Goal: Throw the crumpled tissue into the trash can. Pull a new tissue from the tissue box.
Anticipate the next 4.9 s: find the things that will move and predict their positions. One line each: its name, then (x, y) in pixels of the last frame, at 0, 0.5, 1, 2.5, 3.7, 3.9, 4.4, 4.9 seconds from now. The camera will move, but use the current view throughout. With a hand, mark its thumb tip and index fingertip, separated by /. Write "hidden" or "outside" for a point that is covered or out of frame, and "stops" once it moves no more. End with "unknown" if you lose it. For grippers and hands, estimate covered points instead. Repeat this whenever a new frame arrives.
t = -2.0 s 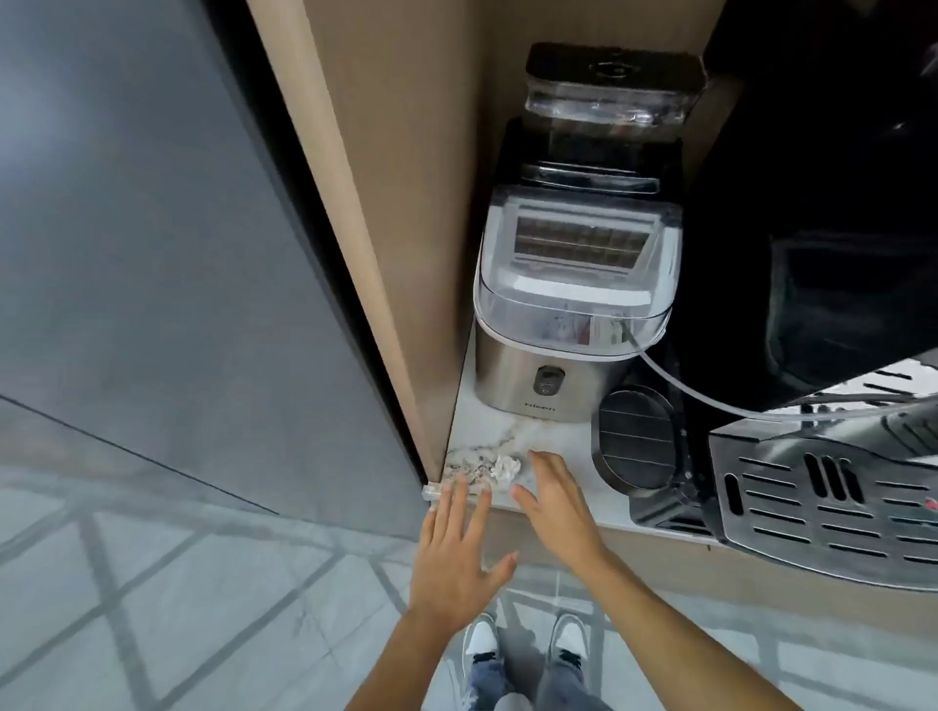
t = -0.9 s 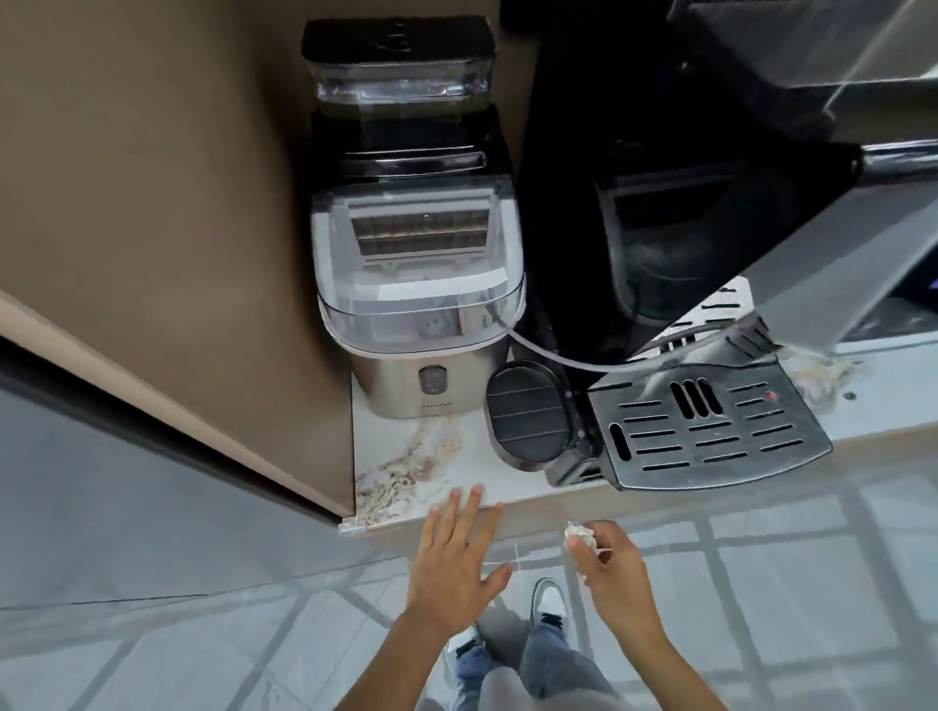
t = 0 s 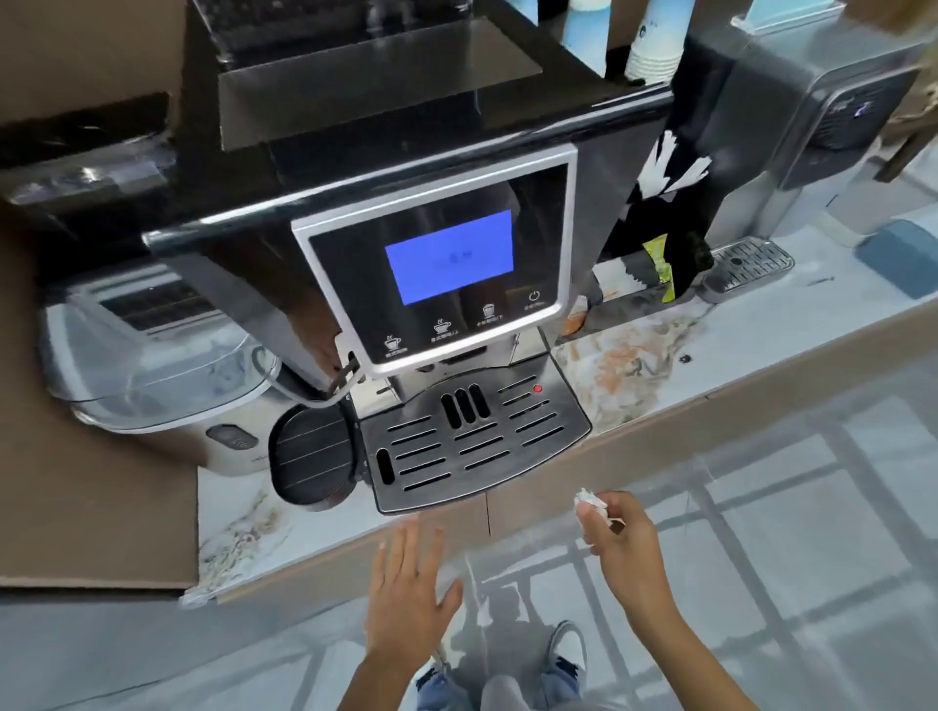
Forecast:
crumpled white tissue: (591, 503) (683, 480) (794, 438) outside hidden hidden hidden hidden
left hand: (459, 584)/(434, 543) (551, 542)/(527, 507) (659, 493)/(641, 451) (848, 329)/(822, 310) (896, 242)/(859, 235) (920, 225)/(884, 209) (934, 233)/outside outside
right hand: (580, 504)/(584, 509) (673, 479)/(674, 481) (783, 434)/(781, 439) outside outside outside outside outside

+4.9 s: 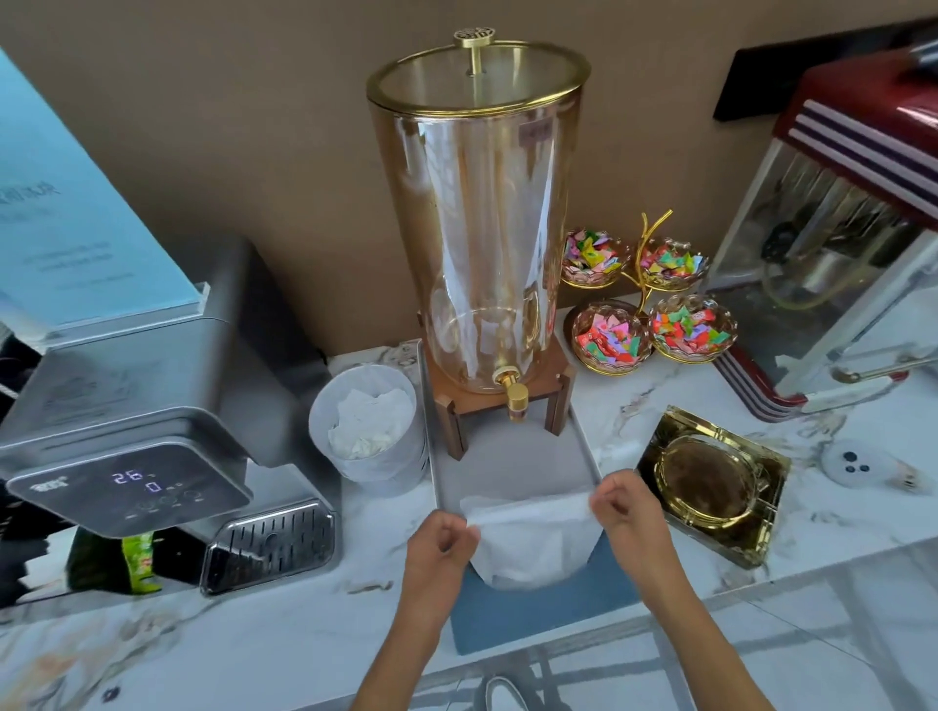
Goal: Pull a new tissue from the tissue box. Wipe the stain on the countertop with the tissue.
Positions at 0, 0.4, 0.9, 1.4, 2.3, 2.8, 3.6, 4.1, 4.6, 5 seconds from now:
white tissue sheet: (532, 538) (491, 545) (383, 599) outside outside outside outside outside outside outside
left hand: (476, 534)/(470, 544) (422, 527)/(424, 530) (325, 605)/(318, 590) outside outside outside outside outside outside outside
right hand: (593, 502)/(596, 500) (536, 501)/(529, 478) (432, 568)/(415, 546) (211, 678)/(194, 688) (102, 642)/(101, 651) (87, 710)/(59, 674) outside/(101, 687) outside outside outside

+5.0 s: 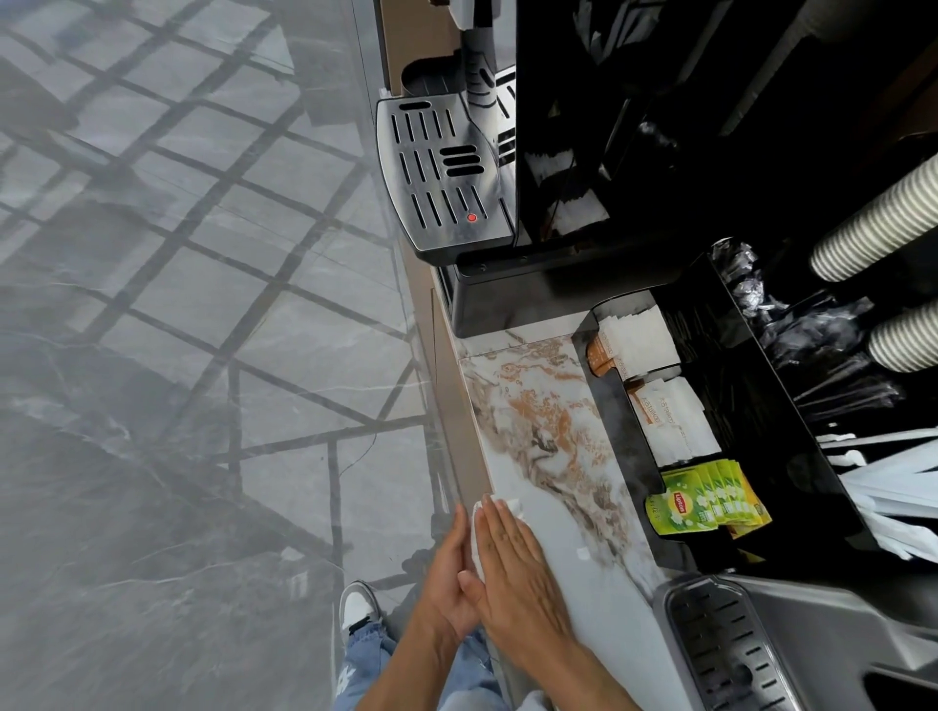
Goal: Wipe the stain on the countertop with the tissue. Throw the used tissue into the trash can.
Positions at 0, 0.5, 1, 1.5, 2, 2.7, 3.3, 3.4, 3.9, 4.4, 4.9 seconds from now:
white tissue sheet: (479, 525) (482, 515) (479, 515) (475, 539) (480, 528) outside outside outside outside outside outside
left hand: (472, 508)/(514, 513) (467, 533)/(493, 523) (486, 534)/(502, 512) (454, 538)/(469, 521) (457, 509)/(484, 495) (637, 681)/(652, 696) outside outside outside outside outside
right hand: (461, 569)/(476, 514) (438, 565)/(454, 509) (448, 560)/(460, 502) (545, 543)/(551, 498) (501, 522)/(500, 504) outside/(683, 687) outside outside outside outside outside

